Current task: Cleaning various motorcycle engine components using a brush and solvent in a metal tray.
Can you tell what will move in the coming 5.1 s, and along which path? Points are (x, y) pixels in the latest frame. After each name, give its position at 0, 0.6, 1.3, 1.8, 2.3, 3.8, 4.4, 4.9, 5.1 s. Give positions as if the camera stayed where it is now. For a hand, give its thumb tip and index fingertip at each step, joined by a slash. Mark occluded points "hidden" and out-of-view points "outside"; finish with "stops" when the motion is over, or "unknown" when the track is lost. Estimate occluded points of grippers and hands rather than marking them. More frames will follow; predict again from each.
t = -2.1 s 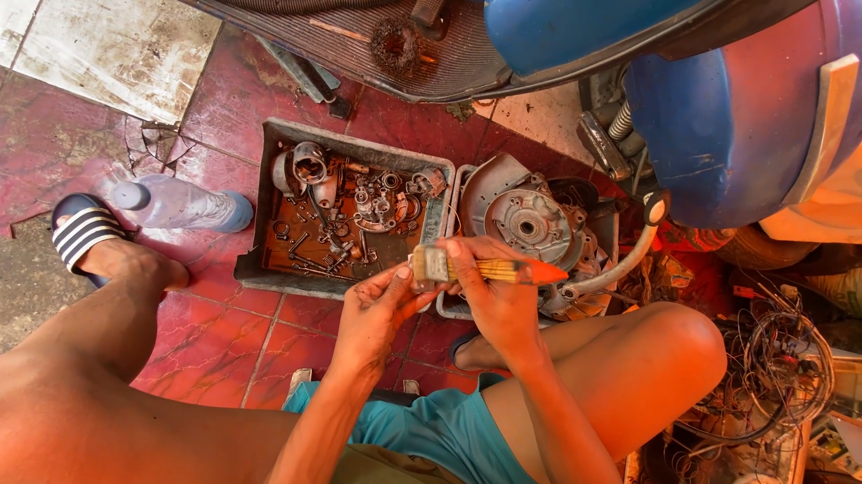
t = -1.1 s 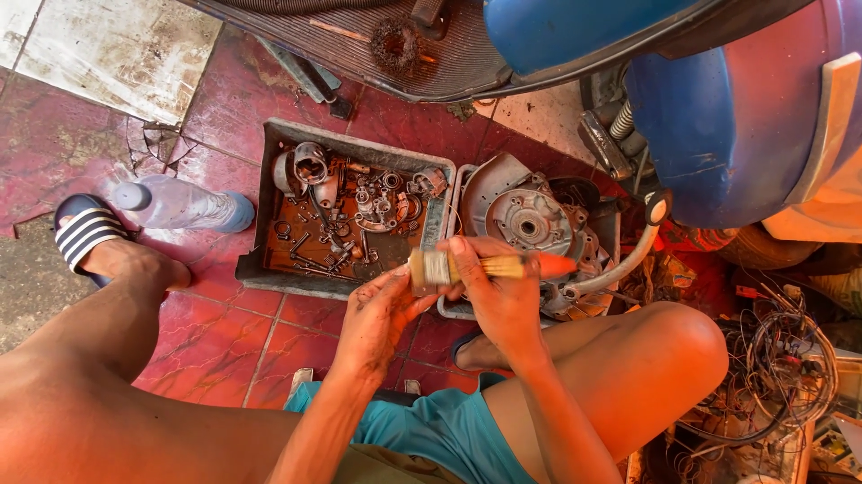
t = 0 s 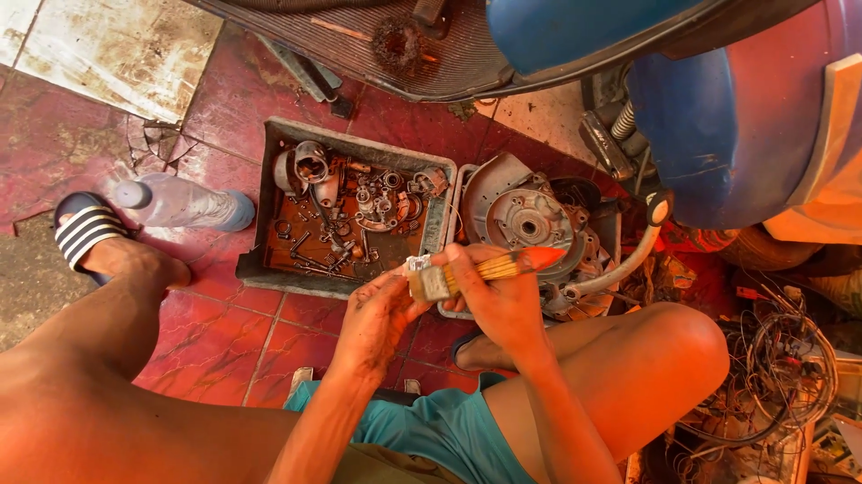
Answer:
paintbrush with orange-tipped wooden handle: (486, 270) (486, 273) (487, 269) (496, 269) (488, 271) (486, 283) (505, 272) (499, 273) (513, 271)
small metal engine part: (418, 266) (418, 284) (410, 269) (417, 278) (412, 268) (410, 266) (405, 262) (416, 279) (415, 275)
right hand: (448, 253)/(435, 264) (444, 246)/(431, 251) (444, 249)/(435, 260) (460, 239)/(442, 243) (446, 252)/(437, 269) (441, 253)/(436, 275) (483, 240)/(454, 243) (476, 241)/(449, 242) (496, 239)/(466, 238)

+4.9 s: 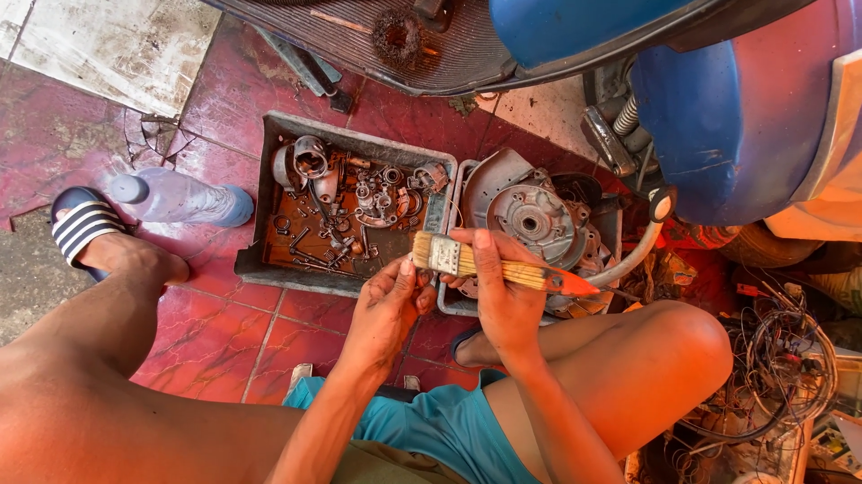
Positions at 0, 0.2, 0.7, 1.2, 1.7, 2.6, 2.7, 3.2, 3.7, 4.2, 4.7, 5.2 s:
paintbrush with orange-tipped wooden handle: (504, 268) (518, 265) (498, 277) (517, 271) (527, 267) (527, 272) (514, 276) (517, 281) (518, 283) (510, 287) (482, 319) (513, 278)
small metal engine part: (419, 273) (418, 269) (409, 261) (413, 258) (421, 264) (431, 273) (415, 275) (418, 271) (420, 269) (414, 259) (396, 249) (396, 250)
left hand: (403, 259)/(429, 248) (401, 260)/(430, 265) (380, 263)/(422, 253) (409, 269)/(435, 247) (421, 273)/(433, 253) (428, 280)/(433, 259) (430, 276)/(436, 254) (429, 281)/(440, 270) (435, 278)/(441, 258) (430, 269)/(429, 236) (391, 254)/(413, 232) (388, 261)/(409, 232)
right hand: (481, 235)/(453, 236) (501, 233)/(471, 232) (454, 243)/(445, 244) (486, 234)/(463, 237) (496, 239)/(471, 243) (494, 239)/(465, 236) (477, 257)/(454, 254) (473, 257)/(455, 249) (480, 254)/(460, 245) (469, 261)/(451, 251) (435, 289)/(426, 277) (486, 246)/(457, 243)

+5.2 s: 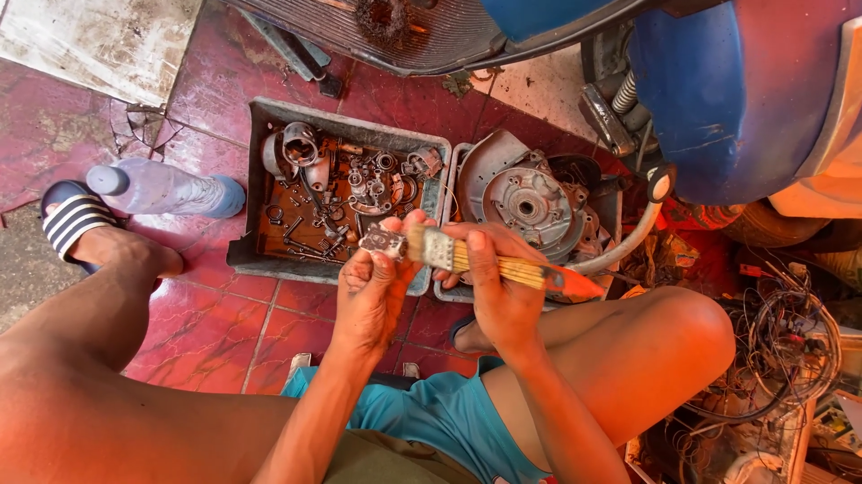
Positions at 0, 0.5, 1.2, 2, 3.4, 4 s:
paintbrush with orange-tipped wooden handle: (502, 266) (413, 281) (376, 283) (366, 192) (376, 230) (373, 248)
small metal engine part: (384, 242) (378, 244) (363, 270) (348, 189) hidden hidden
left hand: (376, 253)/(397, 223) (381, 251)/(392, 239) (365, 271)/(374, 272) (348, 187)/(344, 180) (343, 212)/(345, 208) (345, 231)/(348, 228)
right hand: (474, 234)/(444, 232) (399, 259)/(389, 217) (379, 291)/(362, 256) (367, 205)/(363, 177) (372, 239)/(373, 237) (383, 256)/(388, 258)

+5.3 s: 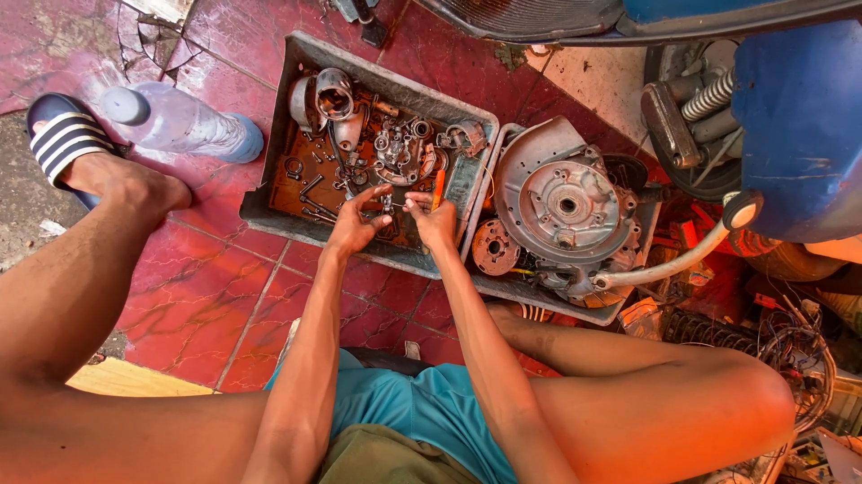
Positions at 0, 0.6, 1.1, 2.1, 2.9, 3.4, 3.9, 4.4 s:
paintbrush with orange-tipped wooden handle: (436, 202) (458, 166) (580, 159) (553, 238) (592, 225) (574, 231) (555, 226) (535, 258)
small metal engine part: (392, 203) (409, 164) (423, 139) (423, 212) (441, 206) (440, 178) (422, 185) (419, 201)
left hand: (392, 220)/(389, 186) (404, 171)/(414, 154) (426, 158)/(418, 133) (441, 231)/(421, 193) (456, 226)/(447, 181) (434, 194)/(436, 176) (411, 186)/(426, 182) (405, 187)/(420, 195)
right hand: (411, 203)/(410, 194) (435, 148)/(421, 152) (542, 117)/(490, 121) (510, 191)/(494, 180) (562, 179)/(526, 183) (539, 186)/(508, 192) (515, 184)/(494, 179) (496, 207)/(479, 197)

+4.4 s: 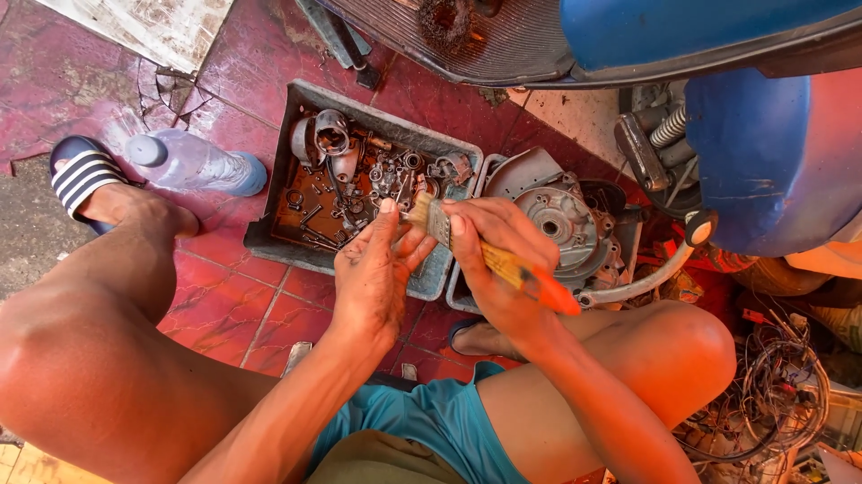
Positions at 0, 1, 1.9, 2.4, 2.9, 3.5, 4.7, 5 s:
paintbrush with orange-tipped wooden handle: (494, 257) (505, 261) (509, 233) (515, 230) (513, 229) (538, 226) (519, 250) (518, 239)
small metal engine part: (403, 215) (401, 209) (409, 219) (421, 224) (430, 233) (446, 240) (420, 220) (420, 222)
left hand: (389, 203)/(404, 211) (384, 203)/(404, 196) (412, 232)/(412, 203) (415, 233)/(416, 206) (418, 237)/(424, 209) (431, 247)/(441, 221) (422, 231)/(416, 206) (417, 231)/(417, 209)
right hand: (460, 215)/(446, 208) (481, 222)/(468, 203) (470, 198)/(459, 195) (483, 189)/(466, 190) (483, 196)/(463, 194) (505, 182)/(488, 176) (489, 210)/(468, 213) (492, 202)/(470, 205)

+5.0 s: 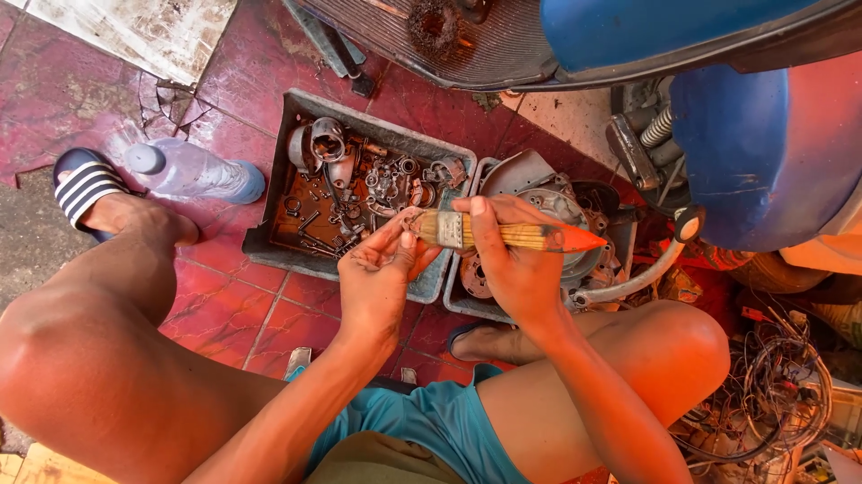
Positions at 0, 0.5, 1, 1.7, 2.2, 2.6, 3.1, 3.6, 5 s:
paintbrush with orange-tipped wooden handle: (505, 234) (517, 223) (521, 229) (531, 216) (517, 224) (523, 233) (495, 251) (514, 226) (529, 227)
small metal engine part: (412, 222) (426, 228) (427, 227) (430, 235) (418, 235) (429, 232) (408, 223) (408, 221) (412, 237)
right hand: (479, 199)/(458, 203) (486, 186)/(467, 186) (496, 187)/(476, 177) (500, 189)/(473, 181) (480, 198)/(460, 196) (497, 192)/(475, 185) (459, 213)/(442, 212) (491, 195)/(462, 196) (495, 195)/(471, 192)

